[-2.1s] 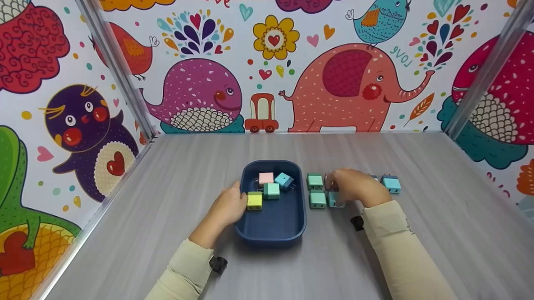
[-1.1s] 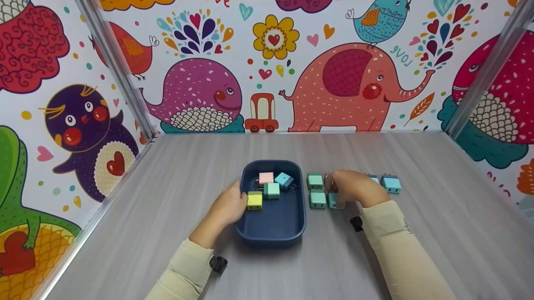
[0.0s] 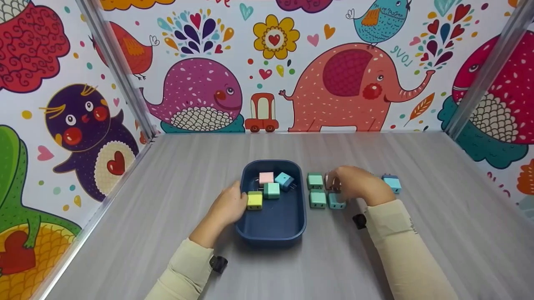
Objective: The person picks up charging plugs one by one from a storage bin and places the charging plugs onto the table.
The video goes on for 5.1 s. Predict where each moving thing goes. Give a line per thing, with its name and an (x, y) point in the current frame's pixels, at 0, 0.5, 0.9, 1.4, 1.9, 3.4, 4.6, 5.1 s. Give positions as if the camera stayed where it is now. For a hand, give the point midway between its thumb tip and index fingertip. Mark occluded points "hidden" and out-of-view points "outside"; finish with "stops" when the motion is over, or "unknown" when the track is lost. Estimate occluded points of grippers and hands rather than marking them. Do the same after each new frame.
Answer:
right hand: (334, 199) (329, 189) (325, 186) (306, 192) (286, 196) (257, 201) (250, 204) (253, 203)

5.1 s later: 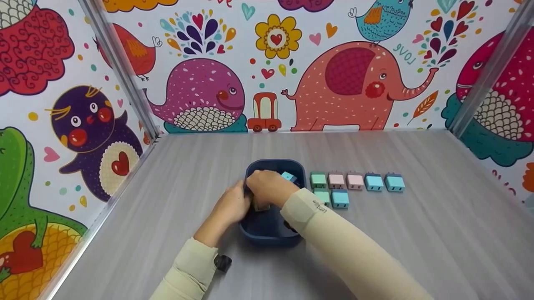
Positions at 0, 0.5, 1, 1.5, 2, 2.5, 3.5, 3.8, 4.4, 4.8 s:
yellow charging plug: (259, 206) (260, 197) (265, 194) (275, 193) (296, 189) (320, 185) (360, 191) (361, 194) (360, 197) (359, 199)
right hand: (257, 203) (262, 197) (265, 198) (274, 197) (294, 193) (318, 190) (356, 194) (356, 196) (357, 200) (355, 201)

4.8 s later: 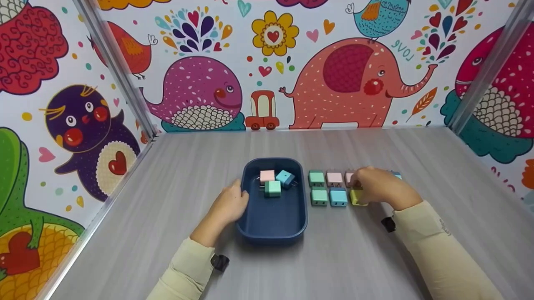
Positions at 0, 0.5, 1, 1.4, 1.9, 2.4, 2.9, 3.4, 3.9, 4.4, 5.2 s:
right hand: (353, 199) (353, 200) (353, 200) (352, 201) (353, 202) (355, 194) (360, 184) (357, 179) (346, 180) (329, 184) (300, 184)

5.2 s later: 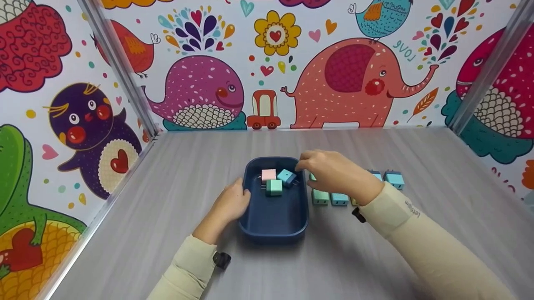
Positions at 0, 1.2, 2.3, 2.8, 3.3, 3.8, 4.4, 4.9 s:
light blue charging plug: (286, 178) hidden hidden hidden hidden (280, 208) (283, 211) (280, 215)
right hand: (302, 183) (282, 181) (283, 196) (278, 203) (278, 202) (281, 210) (280, 213) (278, 214)

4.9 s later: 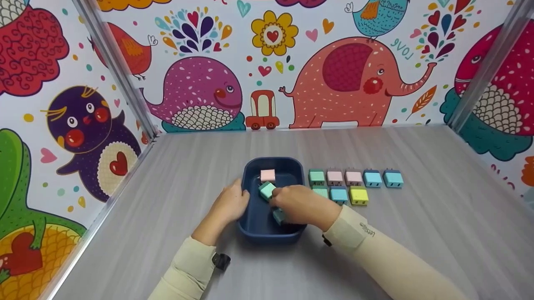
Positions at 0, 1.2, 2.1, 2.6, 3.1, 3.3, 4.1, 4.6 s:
light blue charging plug: (279, 216) (322, 183) (374, 183) (379, 186) (379, 191) (379, 192) (376, 198) (376, 198)
right hand: (277, 215) (317, 189) (368, 189) (375, 190) (375, 196) (375, 198) (371, 202) (371, 202)

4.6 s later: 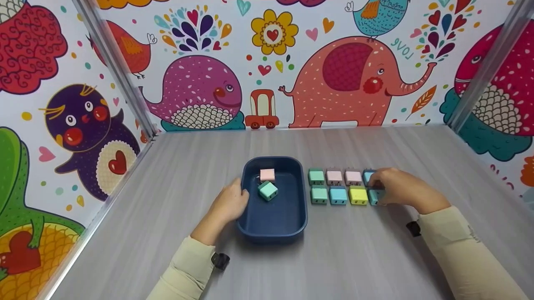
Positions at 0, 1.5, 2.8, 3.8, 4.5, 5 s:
right hand: (370, 202) (371, 201) (373, 201) (333, 188) (276, 201) (266, 207)

